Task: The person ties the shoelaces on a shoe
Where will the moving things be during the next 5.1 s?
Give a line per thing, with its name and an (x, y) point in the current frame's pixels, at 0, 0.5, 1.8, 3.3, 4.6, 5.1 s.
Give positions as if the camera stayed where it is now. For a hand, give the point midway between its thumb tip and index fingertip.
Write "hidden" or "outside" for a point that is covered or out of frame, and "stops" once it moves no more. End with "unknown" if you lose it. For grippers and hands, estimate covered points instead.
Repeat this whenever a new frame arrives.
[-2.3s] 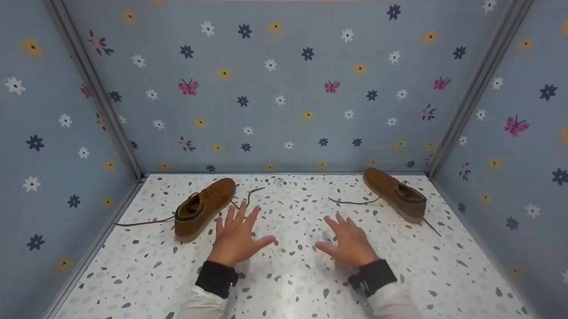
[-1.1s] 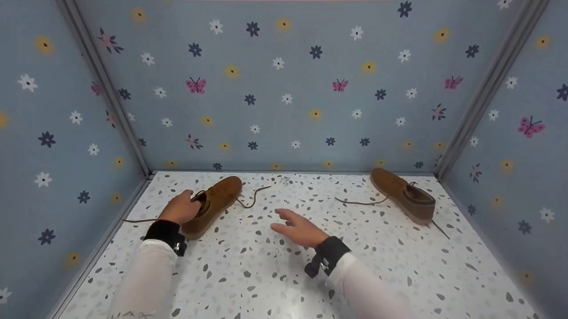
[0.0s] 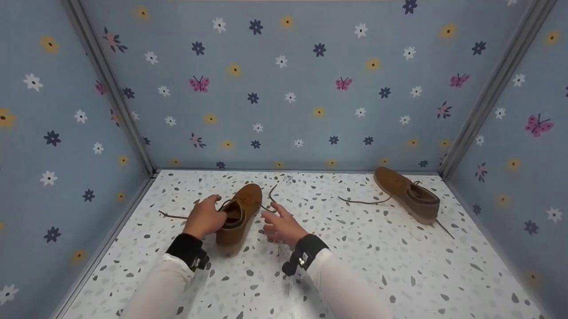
brown suede shoe: (239, 218) (259, 218) (291, 238) (307, 247) stops
brown shoelace: (243, 203) (243, 203) (316, 210) (326, 228) stops
left hand: (215, 200) (236, 207) (273, 223) (295, 233) (290, 215) (283, 216)
right hand: (261, 203) (273, 201) (322, 185) (340, 198) stops

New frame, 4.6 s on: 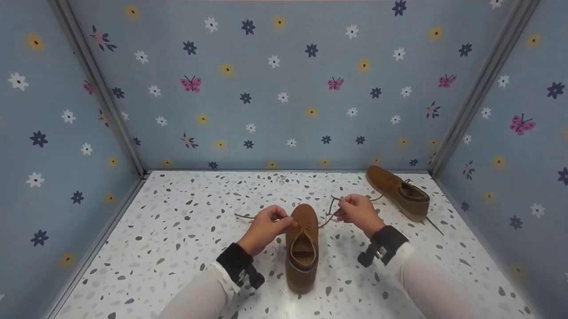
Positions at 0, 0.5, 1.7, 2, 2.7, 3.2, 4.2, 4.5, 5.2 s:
brown shoelace: (319, 225) (320, 225) (321, 223) (320, 222) (322, 217) (318, 207) (311, 198) (306, 196) (305, 206)
left hand: (283, 214) (277, 215) (297, 206) (291, 201) (309, 206) (310, 211) (306, 213) stops
right hand: (332, 200) (332, 199) (335, 198) (334, 197) (334, 188) (321, 179) (305, 174) (302, 175) (313, 213)

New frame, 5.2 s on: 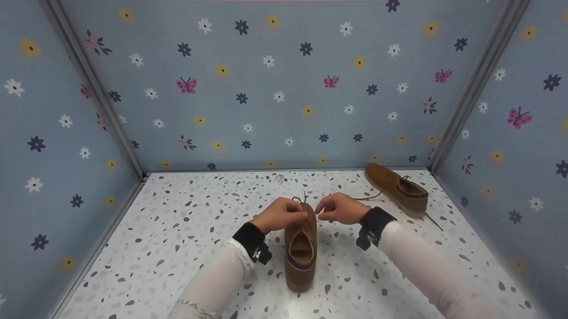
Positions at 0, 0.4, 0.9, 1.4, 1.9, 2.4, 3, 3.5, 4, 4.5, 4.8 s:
brown shoelace: (303, 205) (306, 212) (308, 213) (315, 214) (317, 215) (315, 211) (312, 208) (312, 209) (311, 211) (308, 217) (308, 217)
right hand: (311, 212) (305, 223) (316, 221) (333, 212) (345, 215) (333, 206) (321, 198) (319, 198) (314, 211) (313, 228) (316, 226)

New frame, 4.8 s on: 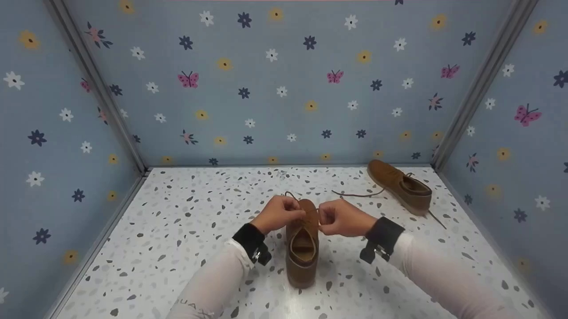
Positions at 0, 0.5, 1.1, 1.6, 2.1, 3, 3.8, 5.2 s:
left hand: (297, 210) (297, 210) (295, 210) (295, 210) (294, 211) (294, 212) (295, 212) (290, 200)
right hand: (318, 223) (307, 225) (323, 211) (304, 204) (294, 215) (318, 187) (326, 172) (313, 185)

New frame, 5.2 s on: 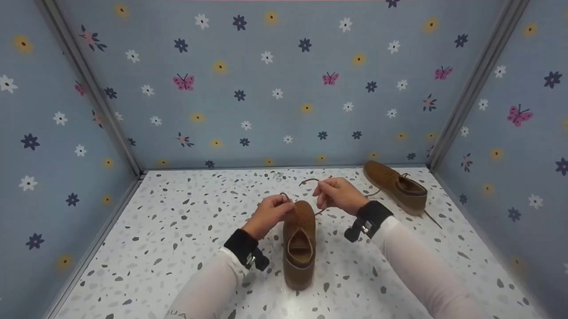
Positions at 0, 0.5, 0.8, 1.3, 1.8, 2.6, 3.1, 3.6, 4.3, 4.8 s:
brown shoelace: (313, 213) (312, 212) (312, 213) (311, 213) (313, 219) (310, 227) (309, 228) (308, 229) (309, 226) (310, 225)
left hand: (287, 202) (282, 193) (282, 192) (283, 194) (282, 199) (277, 207) (275, 210) (276, 209) (273, 203) (277, 224)
right hand: (309, 186) (316, 186) (306, 188) (312, 190) (326, 183) (334, 198) (335, 202) (332, 205) (323, 198) (329, 195)

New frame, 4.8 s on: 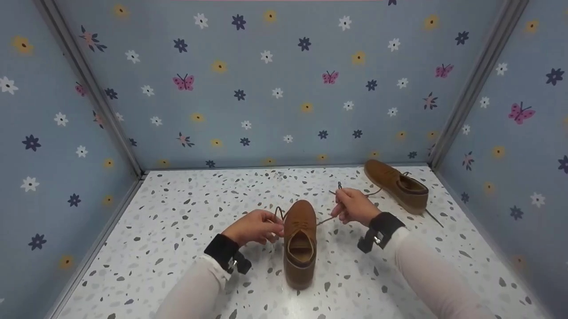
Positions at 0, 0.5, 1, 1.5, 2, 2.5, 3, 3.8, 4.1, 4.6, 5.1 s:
brown shoelace: (311, 224) (310, 223) (310, 222) (307, 203) (293, 218) (294, 219) (296, 220) (288, 220) stops
right hand: (329, 194) (325, 199) (319, 193) (300, 179) (283, 188) (306, 189) (300, 216) (285, 231) (286, 230) stops

